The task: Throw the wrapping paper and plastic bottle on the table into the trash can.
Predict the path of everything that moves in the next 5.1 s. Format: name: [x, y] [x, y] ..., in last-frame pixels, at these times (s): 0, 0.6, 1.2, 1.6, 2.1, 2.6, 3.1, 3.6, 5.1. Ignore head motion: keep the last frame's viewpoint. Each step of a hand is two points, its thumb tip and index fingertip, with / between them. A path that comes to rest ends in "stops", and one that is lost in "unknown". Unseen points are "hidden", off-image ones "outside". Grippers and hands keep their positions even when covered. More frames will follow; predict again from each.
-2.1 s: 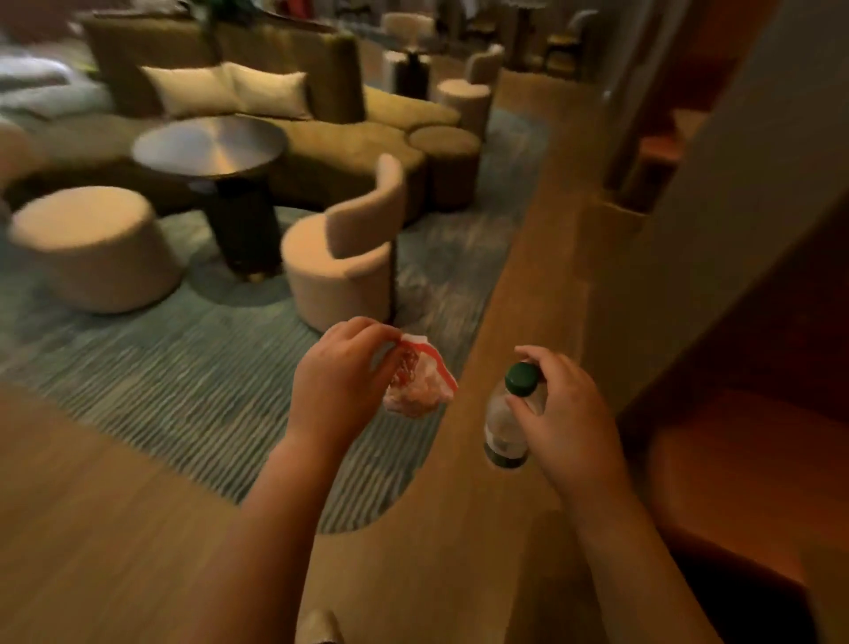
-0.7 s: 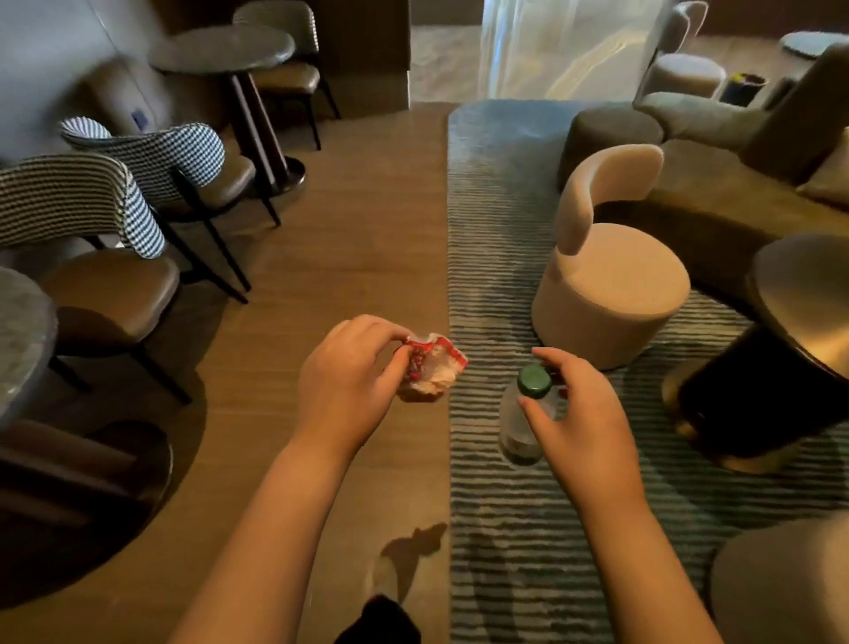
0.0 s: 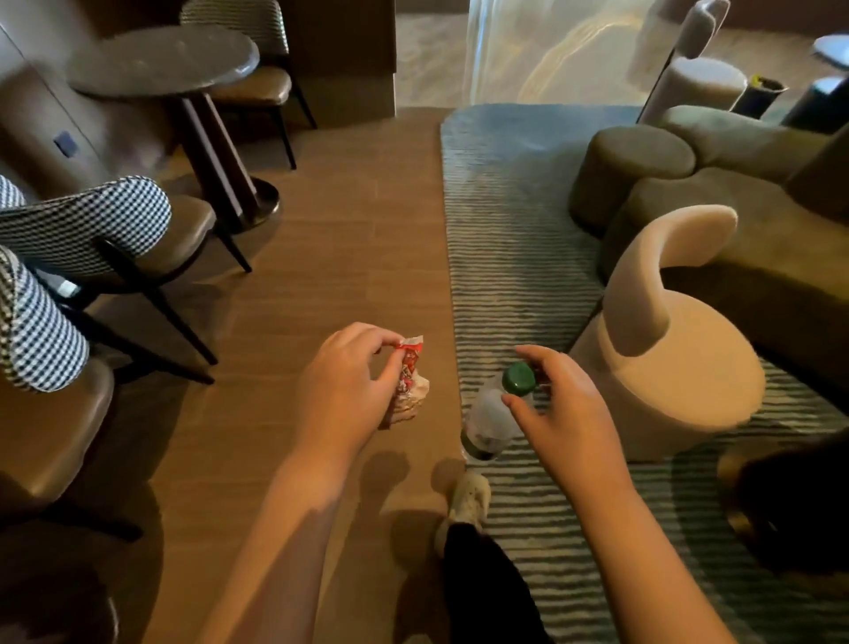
crumpled red and clear wrapper: [409, 381] [443, 121] [432, 20] [445, 24] outside outside outside outside outside
plastic bottle with green cap: [495, 414] [488, 149] [476, 53] [473, 53] outside outside outside outside outside
left hand: [398, 349]/[401, 346] [430, 106]/[434, 103] [429, 15]/[432, 13] [442, 10]/[444, 9] outside outside outside outside outside
right hand: [502, 396]/[511, 344] [488, 136]/[495, 106] [477, 38]/[487, 20] [472, 36]/[479, 22] outside outside outside outside outside

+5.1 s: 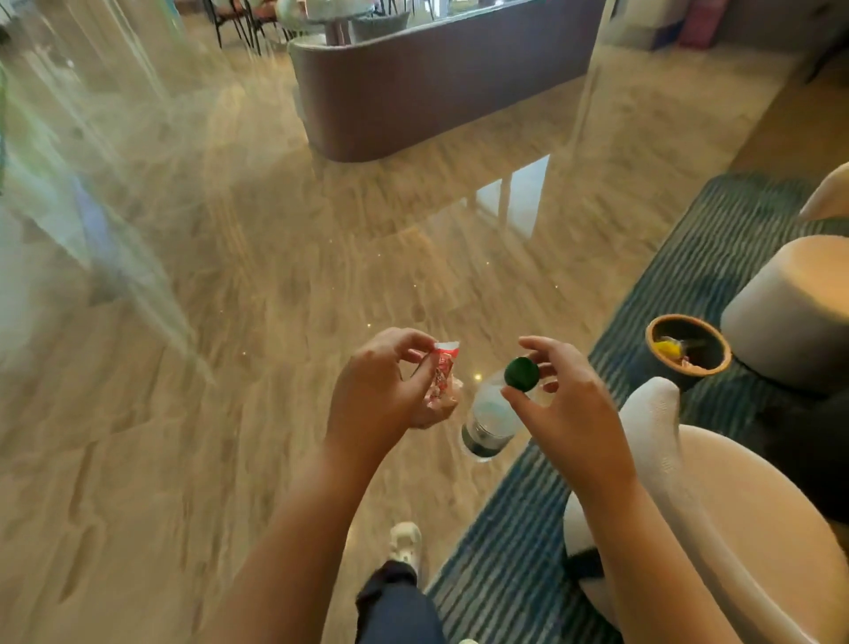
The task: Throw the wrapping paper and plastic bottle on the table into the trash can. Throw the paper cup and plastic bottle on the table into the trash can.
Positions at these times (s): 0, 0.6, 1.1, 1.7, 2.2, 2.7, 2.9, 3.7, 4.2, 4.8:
crumpled red and clear wrapper: [443, 380] [596, 186] [690, 174] [728, 212] [709, 271] [702, 297] [707, 288] hidden hidden hidden
plastic bottle with green cap: [495, 412] [618, 227] [707, 240] [754, 234] [742, 284] [729, 304] [731, 294] hidden hidden hidden
left hand: [449, 350]/[442, 351] [595, 189]/[594, 189] [697, 174]/[694, 182] [732, 213]/[732, 215] [710, 271]/[711, 274] [703, 295]/[705, 299] [718, 281]/[720, 286] outside outside outside
right hand: [501, 389]/[519, 339] [624, 228]/[644, 202] [714, 235]/[736, 222] [750, 243]/[772, 236] [735, 290]/[751, 287] [725, 309]/[741, 307] [735, 298]/[752, 298] outside outside outside

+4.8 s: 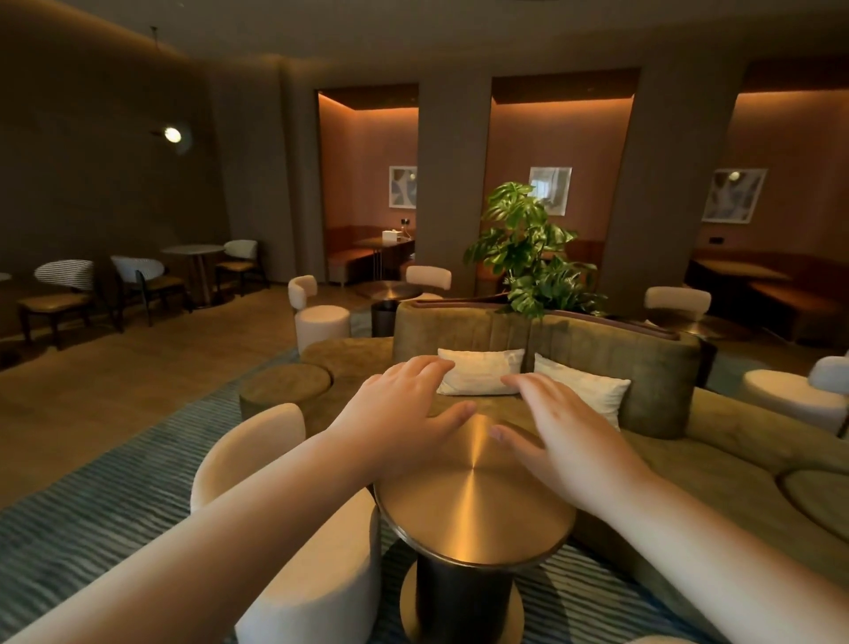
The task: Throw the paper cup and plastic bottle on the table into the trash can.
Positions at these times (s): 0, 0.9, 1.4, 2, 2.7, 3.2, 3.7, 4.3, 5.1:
left hand: [479, 399]/[459, 347] [528, 389]/[511, 332] outside/[798, 362] outside outside outside outside outside outside
right hand: [485, 421]/[494, 359] [535, 404]/[556, 336] outside outside outside outside outside outside outside

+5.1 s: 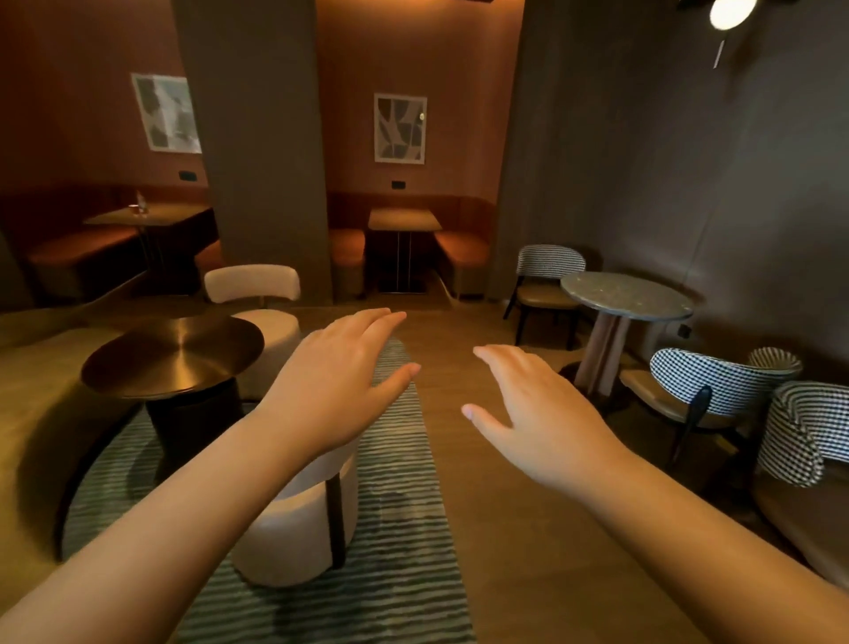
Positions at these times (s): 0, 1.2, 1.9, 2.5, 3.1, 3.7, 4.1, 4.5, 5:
left hand: [425, 359]/[411, 298] [382, 223]/[371, 212] [380, 200]/[373, 191] [340, 196]/[332, 189] [315, 184]/[308, 177] [280, 180]/[271, 173] [240, 177]/[231, 171] [212, 174]/[203, 168] [165, 168]/[157, 162]
right hand: [457, 399]/[467, 333] [403, 228]/[403, 214] [394, 207]/[394, 196] [352, 198]/[349, 189] [322, 185]/[320, 178] [284, 182]/[279, 175] [249, 181]/[243, 174] [218, 177]/[215, 170] [171, 171]/[170, 165]

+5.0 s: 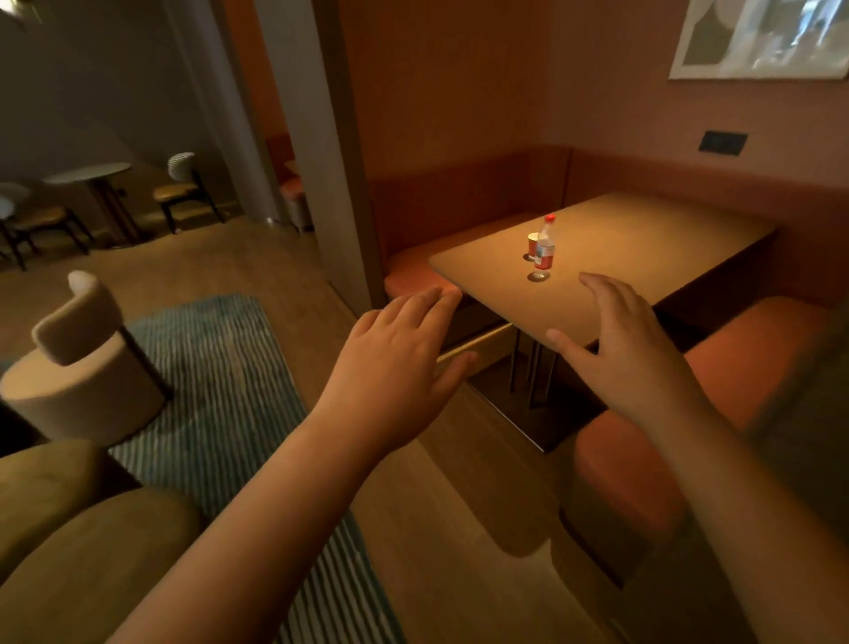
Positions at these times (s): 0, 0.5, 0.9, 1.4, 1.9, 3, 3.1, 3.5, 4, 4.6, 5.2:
red paper cup: [533, 246] [533, 246] [533, 246] [533, 246] [533, 246] [558, 231] [565, 233] [569, 289] [579, 468] hidden hidden
plastic bottle with red cap: [545, 247] [545, 247] [545, 247] [545, 247] [545, 247] [557, 247] [559, 257] [535, 349] [459, 538] outside hidden
left hand: [480, 343]/[463, 268] [412, 233]/[413, 204] [453, 211]/[458, 193] [504, 206]/[506, 194] [526, 226]/[532, 220] [548, 227]/[552, 226] [552, 229]/[557, 229] [553, 279]/[559, 280] [567, 441]/[576, 454] outside unknown
right hand: [547, 327]/[579, 264] [457, 253]/[476, 217] [483, 235]/[503, 213] [528, 208]/[545, 193] [541, 217]/[555, 203] [550, 216]/[567, 214] [549, 224]/[568, 222] [523, 299]/[543, 299] [477, 474]/[486, 506] unknown

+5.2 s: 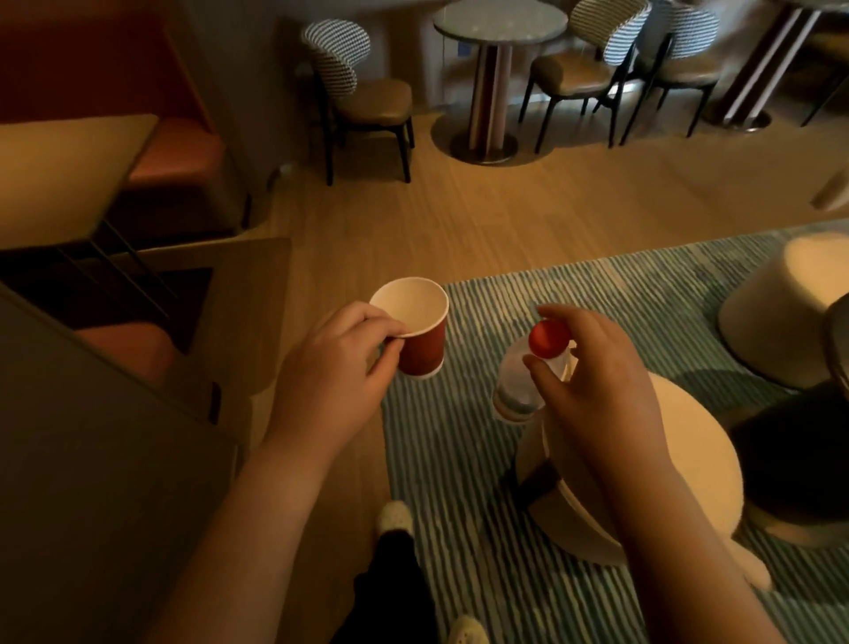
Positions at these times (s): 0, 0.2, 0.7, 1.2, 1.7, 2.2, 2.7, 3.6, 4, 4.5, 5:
red paper cup: [415, 324] [401, 247] [414, 109] [492, 39] outside outside outside outside outside outside outside
plastic bottle with red cap: [527, 373] [500, 307] [464, 166] [533, 107] [604, 64] [688, 21] [766, 29] outside outside outside outside
left hand: [395, 348]/[401, 328] [385, 263]/[390, 246] [402, 118]/[407, 111] [482, 45]/[488, 36] [567, 5]/outside outside outside outside outside outside outside
right hand: [528, 362]/[535, 310] [487, 276]/[495, 237] [459, 132]/[466, 104] [528, 64]/[538, 45] [605, 24]/[620, 4] outside outside outside outside outside outside

